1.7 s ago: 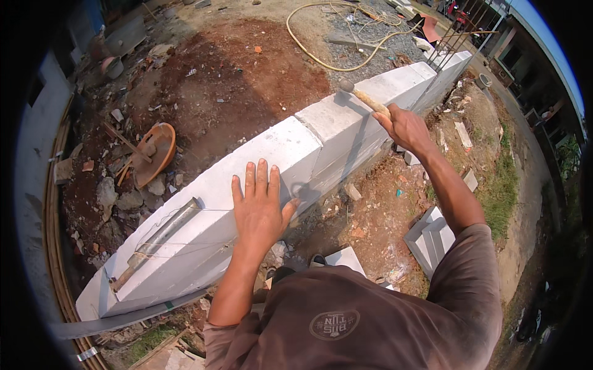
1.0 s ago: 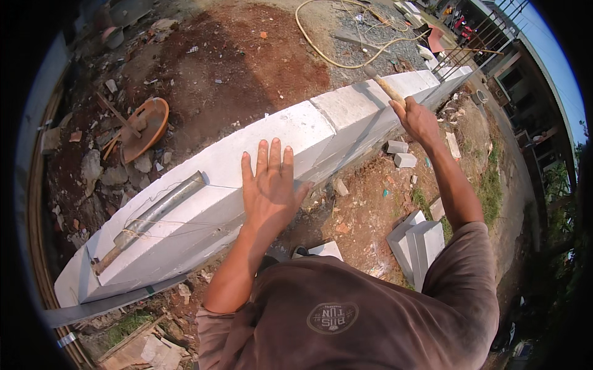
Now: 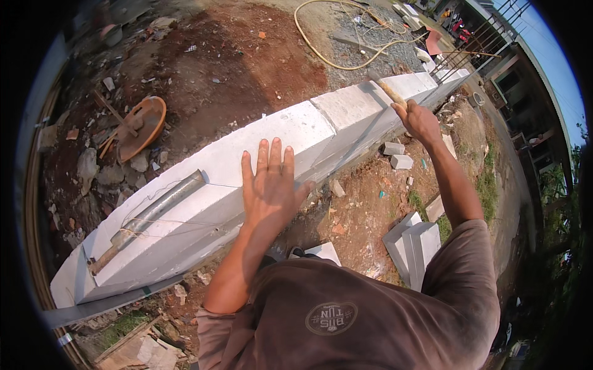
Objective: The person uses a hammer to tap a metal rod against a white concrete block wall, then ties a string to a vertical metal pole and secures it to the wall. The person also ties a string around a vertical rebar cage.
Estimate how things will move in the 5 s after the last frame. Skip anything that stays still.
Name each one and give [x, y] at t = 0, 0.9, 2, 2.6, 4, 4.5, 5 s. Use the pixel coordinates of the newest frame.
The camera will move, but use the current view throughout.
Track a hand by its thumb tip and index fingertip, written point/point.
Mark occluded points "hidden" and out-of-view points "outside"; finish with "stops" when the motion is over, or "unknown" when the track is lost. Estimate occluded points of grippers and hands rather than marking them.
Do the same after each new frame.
hammer with wooden handle: [391, 93] [397, 97] [406, 105] [371, 111] [381, 133] stops
metal pipe tool with rusty end: [148, 216] [148, 216] [148, 216] [148, 216] [148, 216] [148, 216] [120, 241]
thin yellowish string: [156, 223] [156, 223] [156, 223] [156, 223] [152, 243] [208, 235] [276, 236]
left hand: [307, 183]/[287, 149] [299, 181]/[280, 149] [311, 187]/[298, 156] [264, 277]/[253, 276] [151, 292]/[153, 280] [146, 269]/[134, 264] [127, 234]/[117, 230]
right hand: [390, 105]/[406, 111] [399, 114]/[413, 118] [409, 118]/[421, 125] [379, 114]/[376, 97] [150, 162]/[143, 153] [242, 241]/[229, 244] [284, 241]/[278, 239]

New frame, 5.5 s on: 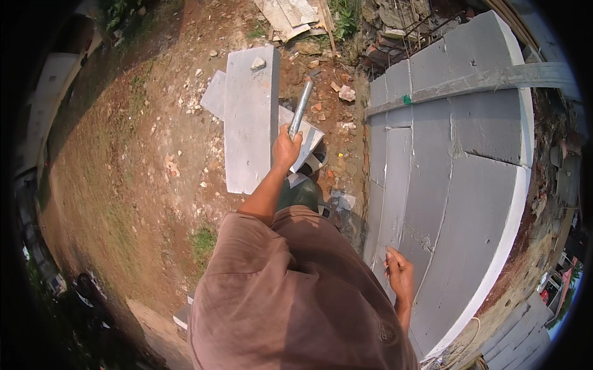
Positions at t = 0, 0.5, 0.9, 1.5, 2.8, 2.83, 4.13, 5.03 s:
metal pipe tool with rusty end: [299, 113] [261, 104] [269, 114] [291, 117] hidden hidden hidden hidden
thin yellowish string: [382, 250] [385, 248] [387, 246] [390, 244] [503, 267] [502, 268] hidden hidden
left hand: [301, 132]/[291, 125] [258, 124]/[249, 116] [259, 132]/[255, 129] [288, 139]/[283, 135] [496, 277]/[494, 273] [492, 284]/[491, 278] unknown
right hand: [391, 256]/[387, 250] [387, 255]/[384, 253] [387, 254]/[384, 252] [397, 250]/[395, 248] [501, 294]/[509, 283] [494, 289]/[501, 277] unknown

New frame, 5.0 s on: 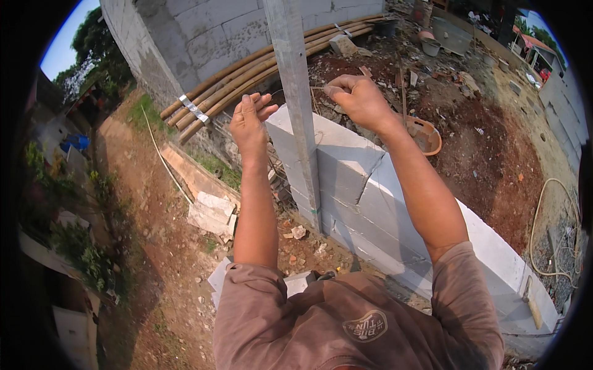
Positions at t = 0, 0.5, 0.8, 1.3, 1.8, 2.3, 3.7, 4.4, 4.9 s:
thin yellowish string: [317, 88] [312, 89] [311, 98] [313, 96] [329, 86] [332, 87] [319, 92] [305, 95] [292, 89]
left hand: [245, 97]/[258, 95] [250, 115]/[252, 110] [294, 107]/[286, 101] [304, 107]/[293, 92] [289, 88]/[289, 83] [300, 90]/[301, 89] [305, 90]/[301, 85] [290, 85]/[304, 87] [281, 81]/[300, 77]
right hand: [329, 90]/[331, 90] [320, 92]/[320, 85] [324, 114]/[319, 97] [330, 105]/[322, 101] [353, 76]/[351, 81] [344, 54]/[349, 69] [335, 97]/[331, 88] [309, 98]/[313, 86] [297, 95]/[305, 82]

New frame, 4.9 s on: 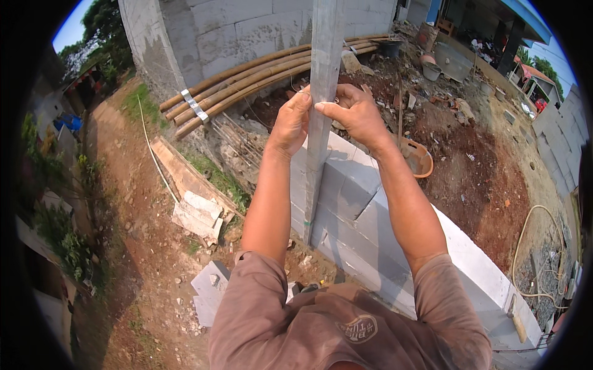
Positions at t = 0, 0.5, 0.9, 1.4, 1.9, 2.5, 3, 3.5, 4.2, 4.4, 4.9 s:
thin yellowish string: [313, 102] [350, 111] [407, 136] [451, 157] [458, 162] [453, 159] [453, 148] [462, 153] [479, 167] [492, 191] [492, 222]
left hand: [304, 91]/[322, 90] [318, 115]/[305, 96] [321, 122]/[314, 96] [326, 133]/[297, 113] [321, 104]/[308, 118] [320, 107]/[307, 106] [319, 97]/[307, 92] [321, 107]/[305, 112] [322, 110]/[318, 105] [425, 144]/[426, 138] [446, 152]/[443, 136]
right hand: [320, 108]/[326, 96] [370, 127]/[372, 119] [459, 174]/[456, 172] [525, 217]/[525, 214] [523, 218]/[523, 214] [526, 217]/[526, 213] [533, 216]/[531, 210] [528, 212]/[526, 206] [530, 219]/[529, 213] [526, 231]/[525, 226] [515, 286]/[518, 285]

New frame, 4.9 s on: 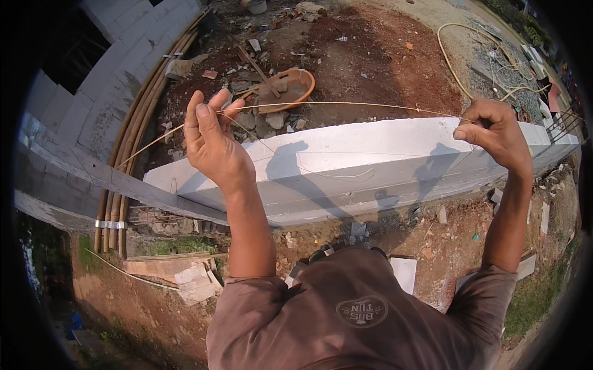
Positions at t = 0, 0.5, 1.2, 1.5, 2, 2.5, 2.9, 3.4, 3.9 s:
thin yellowish string: [334, 104] [289, 76] [424, 189] [471, 197] [548, 190] [575, 175] [574, 160] [563, 130] hidden
left hand: [204, 106]/[202, 90] [188, 225]/[172, 230] [388, 159]/[395, 159] [426, 165]/[427, 162] [544, 166]/[545, 157] [578, 150]/[577, 142] unknown
right hand: [458, 136]/[464, 129] [465, 76]/[467, 83] [436, 207]/[438, 208] [491, 217]/[487, 218] [551, 214]/[547, 212] [573, 194]/[572, 194] [564, 213]/[565, 212] [514, 270]/[508, 272] [550, 273]/[546, 275]

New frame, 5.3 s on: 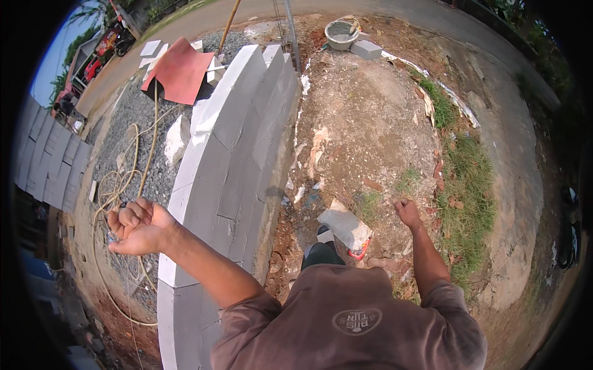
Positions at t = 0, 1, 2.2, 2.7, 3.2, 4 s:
thin yellowish string: [128, 268] [213, 14] outside [247, 10] [276, 12] [279, 8]
left hand: [111, 251]/[113, 212] [201, 35]/[211, 31] outside/[244, 4] [246, 1]/[248, 2] [255, 9]/[256, 11] [275, 11]/[275, 14]
right hand: [395, 204]/[398, 211] [389, 32]/[391, 38] outside [308, 3]/[309, 7] [290, 9]/[286, 12] [286, 5]/[281, 7]

